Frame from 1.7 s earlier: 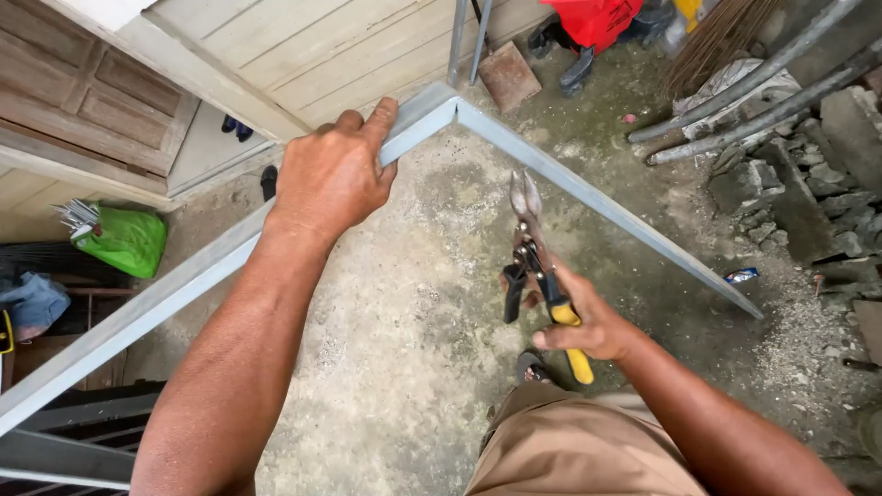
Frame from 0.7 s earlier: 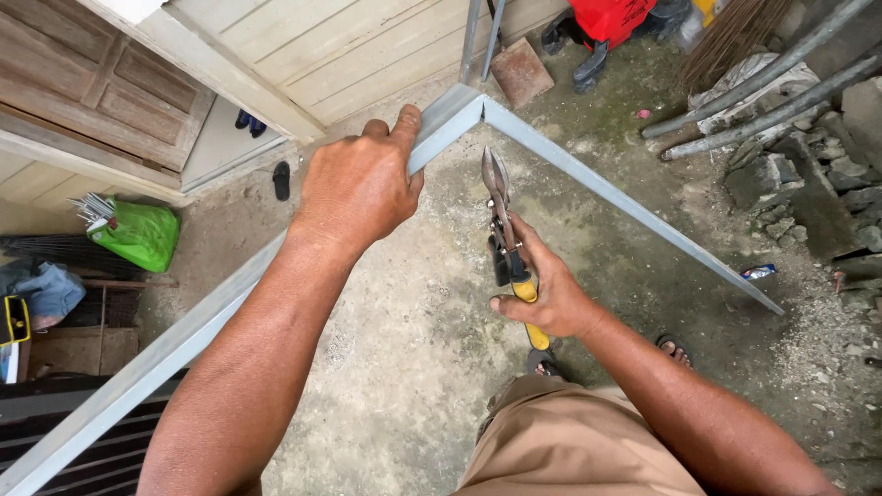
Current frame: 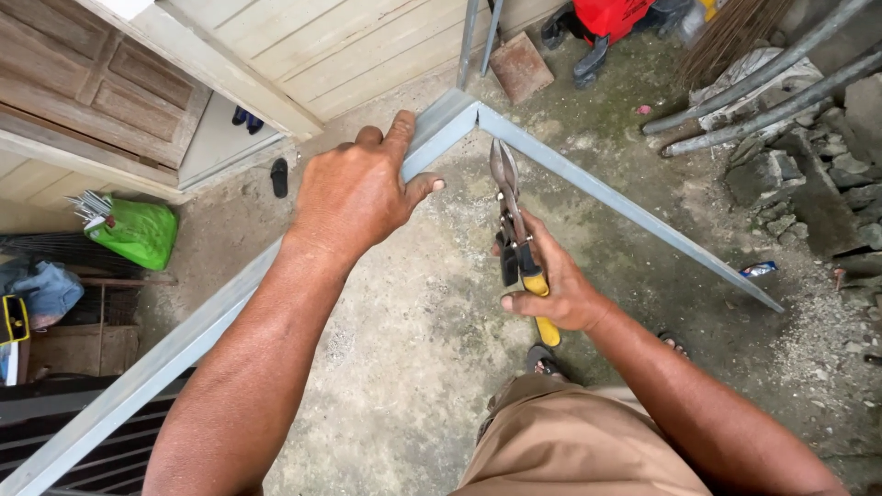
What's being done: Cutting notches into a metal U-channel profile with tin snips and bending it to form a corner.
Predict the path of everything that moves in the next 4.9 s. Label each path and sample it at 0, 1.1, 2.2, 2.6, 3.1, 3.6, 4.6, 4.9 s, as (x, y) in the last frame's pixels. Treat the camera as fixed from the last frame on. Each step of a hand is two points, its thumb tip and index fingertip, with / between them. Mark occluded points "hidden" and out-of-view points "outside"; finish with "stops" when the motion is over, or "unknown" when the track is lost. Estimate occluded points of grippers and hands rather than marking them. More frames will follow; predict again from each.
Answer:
bent metal U-channel profile: (446, 120) (448, 119) (428, 138) (419, 147) (417, 151) (404, 169) (405, 153) (414, 154)
tin snips with yellow and black handles: (517, 241) (510, 220) (488, 235) (481, 238) (484, 243) (471, 250) (523, 286) (507, 289)
left hand: (438, 183)/(407, 119) (435, 183)/(407, 116) (410, 200)/(388, 139) (405, 210)/(382, 151) (403, 216)/(379, 157) (392, 230)/(368, 179) (402, 215)/(372, 163) (435, 211)/(379, 159)
right hand: (504, 302)/(509, 208) (501, 279)/(503, 187) (481, 283)/(477, 224) (476, 285)/(470, 229) (478, 287)/(472, 245) (466, 295)/(460, 248) (525, 348)/(513, 280) (516, 343)/(514, 260)

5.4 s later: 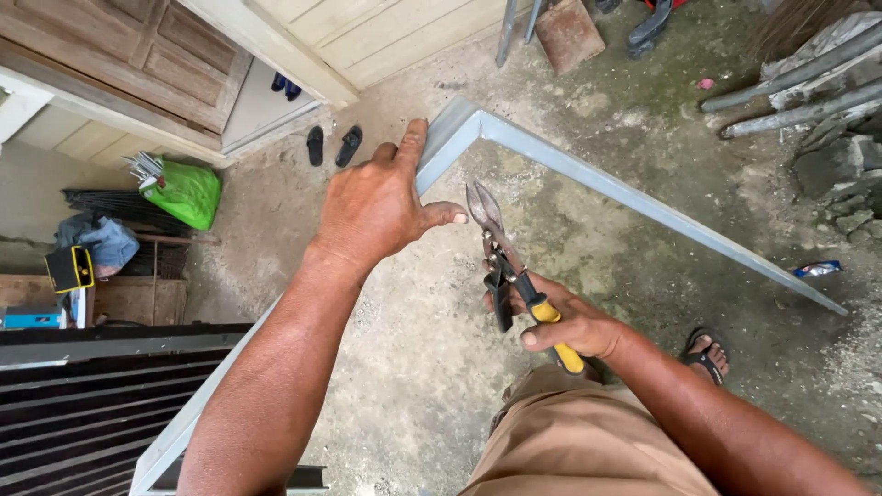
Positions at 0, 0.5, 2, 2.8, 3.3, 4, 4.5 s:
bent metal U-channel profile: (455, 130) (455, 132) (437, 124) (445, 130) (446, 133) (434, 146) (435, 146)
tin snips with yellow and black handles: (511, 270) (528, 250) (549, 267) (503, 230) (500, 226) (490, 233) (506, 239)
left hand: (465, 215)/(417, 123) (462, 221)/(420, 121) (427, 197)/(405, 122) (433, 205)/(410, 126) (434, 209)/(409, 128) (427, 220)/(401, 146) (425, 213)/(403, 139)
right hand: (527, 344)/(493, 286) (566, 274)/(561, 228) (537, 330)/(536, 298) (492, 289)/(497, 261) (494, 284)/(498, 248) (476, 284)/(485, 272) (502, 299)/(504, 270)

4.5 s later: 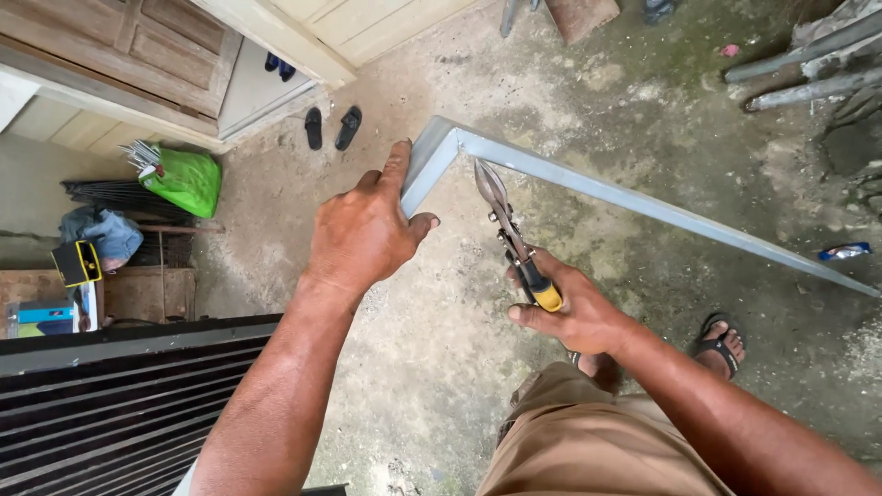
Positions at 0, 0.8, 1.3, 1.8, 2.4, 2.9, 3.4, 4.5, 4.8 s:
bent metal U-channel profile: (436, 149) (452, 155) (442, 174) (438, 178) (439, 173) (432, 180) (430, 170) (442, 147) (464, 136)
tin snips with yellow and black handles: (515, 245) (524, 258) (519, 272) (518, 278) (515, 258) (504, 249) (502, 236) (556, 283) (729, 196)
left hand: (427, 223)/(401, 142) (418, 228)/(416, 144) (386, 243)/(404, 160) (378, 244)/(399, 162) (381, 242)/(402, 158) (379, 246)/(397, 168) (378, 237)/(395, 161) (424, 210)/(409, 138) (455, 200)/(431, 121)
right hand: (512, 311)/(513, 279) (529, 326)/(521, 299) (527, 343)/(500, 298) (529, 345)/(503, 301) (518, 324)/(516, 298) (505, 306)/(504, 280) (501, 293)/(507, 258) (552, 357)/(537, 322) (672, 298)/(652, 211)

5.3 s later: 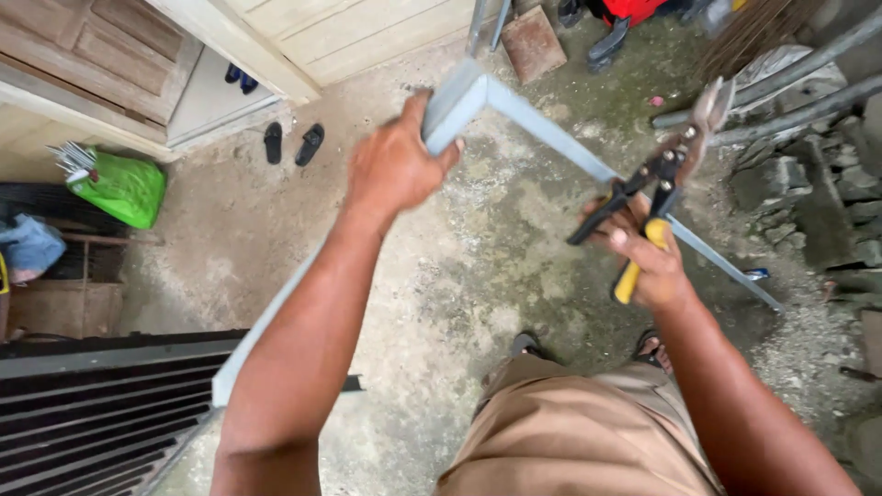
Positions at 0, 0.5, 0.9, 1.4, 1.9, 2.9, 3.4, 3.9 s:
bent metal U-channel profile: (460, 98) (629, 3) outside (570, 77) (128, 159) (149, 297) (246, 265) (406, 126)
tin snips with yellow and black handles: (664, 171) (780, 129) outside (818, 192) (675, 236) (645, 258) (721, 272) (770, 233)
left hand: (458, 146)/(424, 87) (547, 15)/outside (651, 25)/outside (602, 151)/(587, 50) (172, 210)/(138, 141) (68, 231)/(32, 231) (99, 175)/(51, 174) (276, 52)/(190, 69)
right hand: (616, 238)/(609, 186) (709, 192)/(706, 143) (818, 166)/(791, 131) (767, 259)/(725, 213) (651, 294)/(611, 257) (631, 290)/(606, 280) (709, 305)/(683, 304) (729, 306)/(683, 234)

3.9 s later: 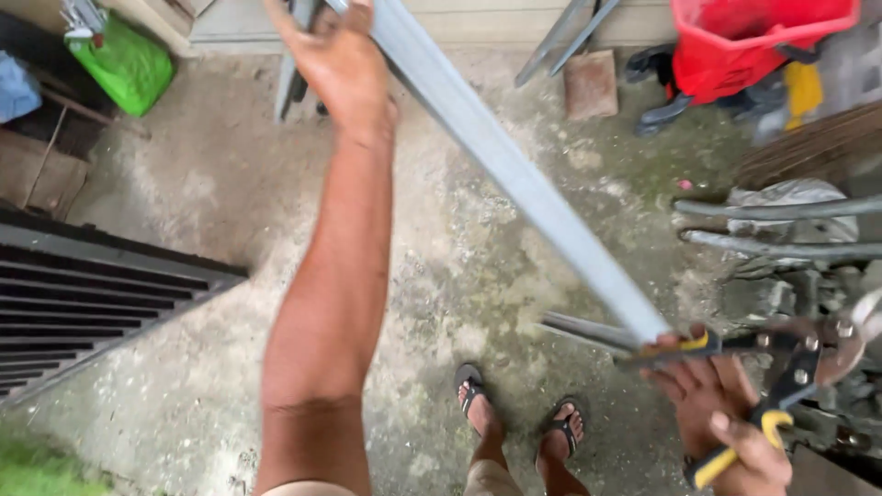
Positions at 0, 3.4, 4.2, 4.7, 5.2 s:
bent metal U-channel profile: (475, 127) outside outside outside outside
tin snips with yellow and black handles: (786, 361) outside (165, 94) (158, 118) (178, 127)
right hand: (723, 417)/(696, 329) outside (188, 173)/(199, 162) (145, 173)/(135, 143) (200, 178)/(180, 128)

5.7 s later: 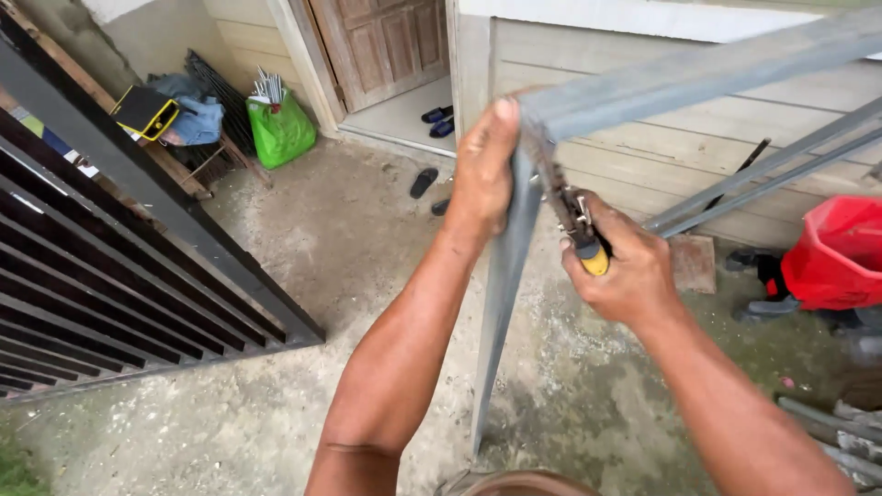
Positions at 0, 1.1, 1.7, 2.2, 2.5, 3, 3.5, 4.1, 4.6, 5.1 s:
bent metal U-channel profile: (537, 116) (538, 113) (553, 123) (533, 111) (563, 146) (637, 170) (724, 162) (656, 76) (543, 167) (449, 281)
tin snips with yellow and black handles: (566, 204) (604, 220) (627, 222) (582, 190) (633, 232) (639, 280) (703, 280) (701, 188) (640, 188) (645, 256)
left hand: (503, 106)/(532, 107) (515, 76)/(544, 99) (533, 93)/(562, 94) (508, 86)/(533, 100) (548, 162)/(543, 112) (625, 222)/(573, 148) (550, 127)/outside (482, 76)/(458, 40) (490, 230)/(464, 201) (436, 349)/(414, 335)
right hand: (569, 243)/(585, 204) (585, 242)/(617, 198) (599, 236)/(643, 192) (577, 224)/(600, 176) (551, 295)/(579, 239) (524, 317)/(610, 275) (600, 298)/(649, 268) (613, 245)/(658, 182) (608, 263)/(604, 201) (591, 307)/(612, 241)

